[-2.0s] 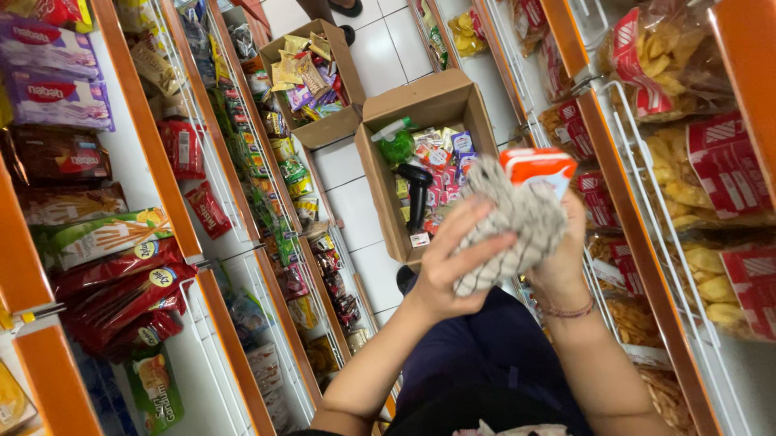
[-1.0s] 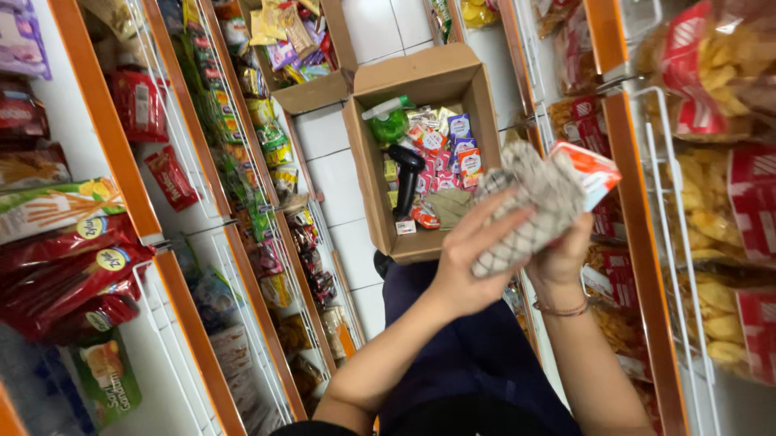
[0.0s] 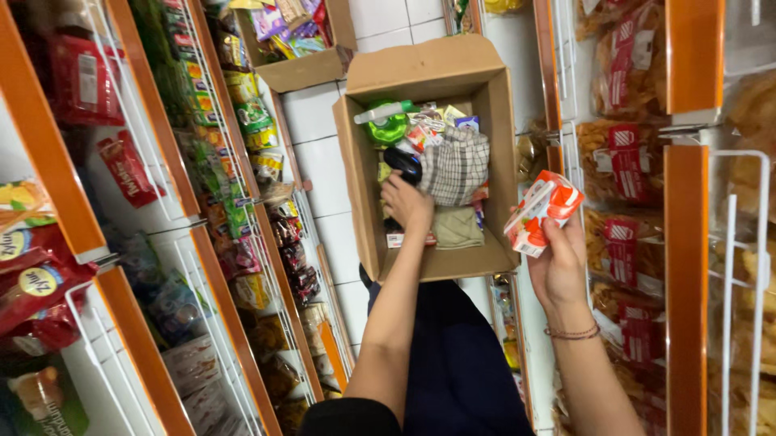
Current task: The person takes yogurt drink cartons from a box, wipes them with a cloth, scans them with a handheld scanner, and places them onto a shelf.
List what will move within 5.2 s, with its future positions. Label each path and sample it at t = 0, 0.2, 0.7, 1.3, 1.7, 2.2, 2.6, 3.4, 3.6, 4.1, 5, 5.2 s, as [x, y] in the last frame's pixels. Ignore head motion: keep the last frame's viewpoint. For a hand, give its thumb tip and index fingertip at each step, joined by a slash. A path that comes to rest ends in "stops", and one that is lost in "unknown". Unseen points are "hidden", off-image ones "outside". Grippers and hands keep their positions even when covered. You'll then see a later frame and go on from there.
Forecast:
orange mixed fruit yogurt drink carton: [542, 213] [526, 214] [513, 207] [527, 231] [532, 274] outside outside hidden hidden hidden hidden hidden
black handheld barcode scanner: [401, 176] [402, 176] [448, 324] [416, 222] [414, 186] [452, 294] [452, 294] hidden hidden hidden hidden hidden
left hand: [425, 196]/[397, 174] [416, 199]/[383, 171] [462, 356]/[444, 314] [426, 260]/[400, 221] [428, 216]/[400, 184] outside outside unknown
right hand: [546, 218]/[549, 184] [528, 220]/[534, 183] [514, 212]/[526, 176] [524, 235]/[548, 200] [527, 278]/[557, 249] outside/[666, 423] outside unknown

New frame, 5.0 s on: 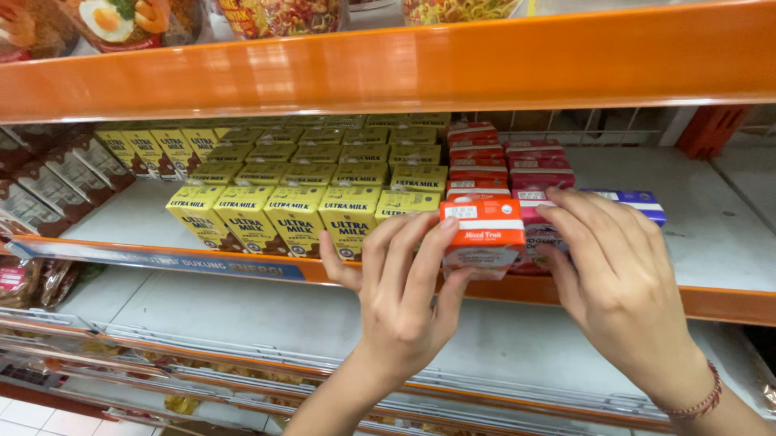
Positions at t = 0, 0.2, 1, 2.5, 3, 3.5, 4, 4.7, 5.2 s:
orange mixed fruit yogurt drink carton: [483, 236] [489, 231] [498, 245] [502, 268] [491, 262] [490, 245] [499, 231] [509, 234] [506, 247]
left hand: [467, 264]/[448, 221] [472, 265]/[454, 211] [481, 270]/[473, 225] [470, 279]/[476, 273] [461, 276]/[458, 262] [470, 273]/[458, 236] [480, 260]/[468, 219] [487, 265]/[476, 225] [467, 262]/[487, 245]
right hand: [548, 252]/[548, 206] [545, 259]/[557, 209] [548, 254]/[562, 211] [557, 251]/[568, 189] [563, 243]/[568, 186] [510, 280]/[537, 204] [509, 279]/[533, 203] [522, 283]/[551, 206] [528, 269]/[531, 217]

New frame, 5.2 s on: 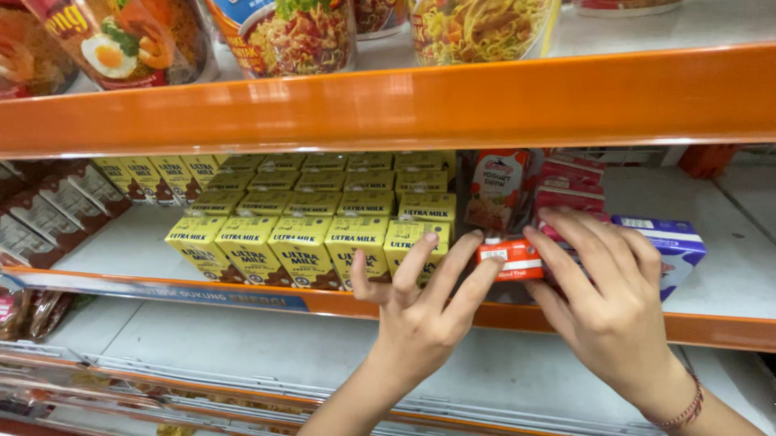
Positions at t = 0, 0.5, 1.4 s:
orange mixed fruit yogurt drink carton: [510, 260] [510, 253] [500, 247]
left hand: [472, 276]/[491, 258] [490, 266]/[484, 234] [483, 245]/[488, 221]
right hand: [533, 281]/[534, 231] [539, 270]/[553, 214] [558, 248]/[565, 218]

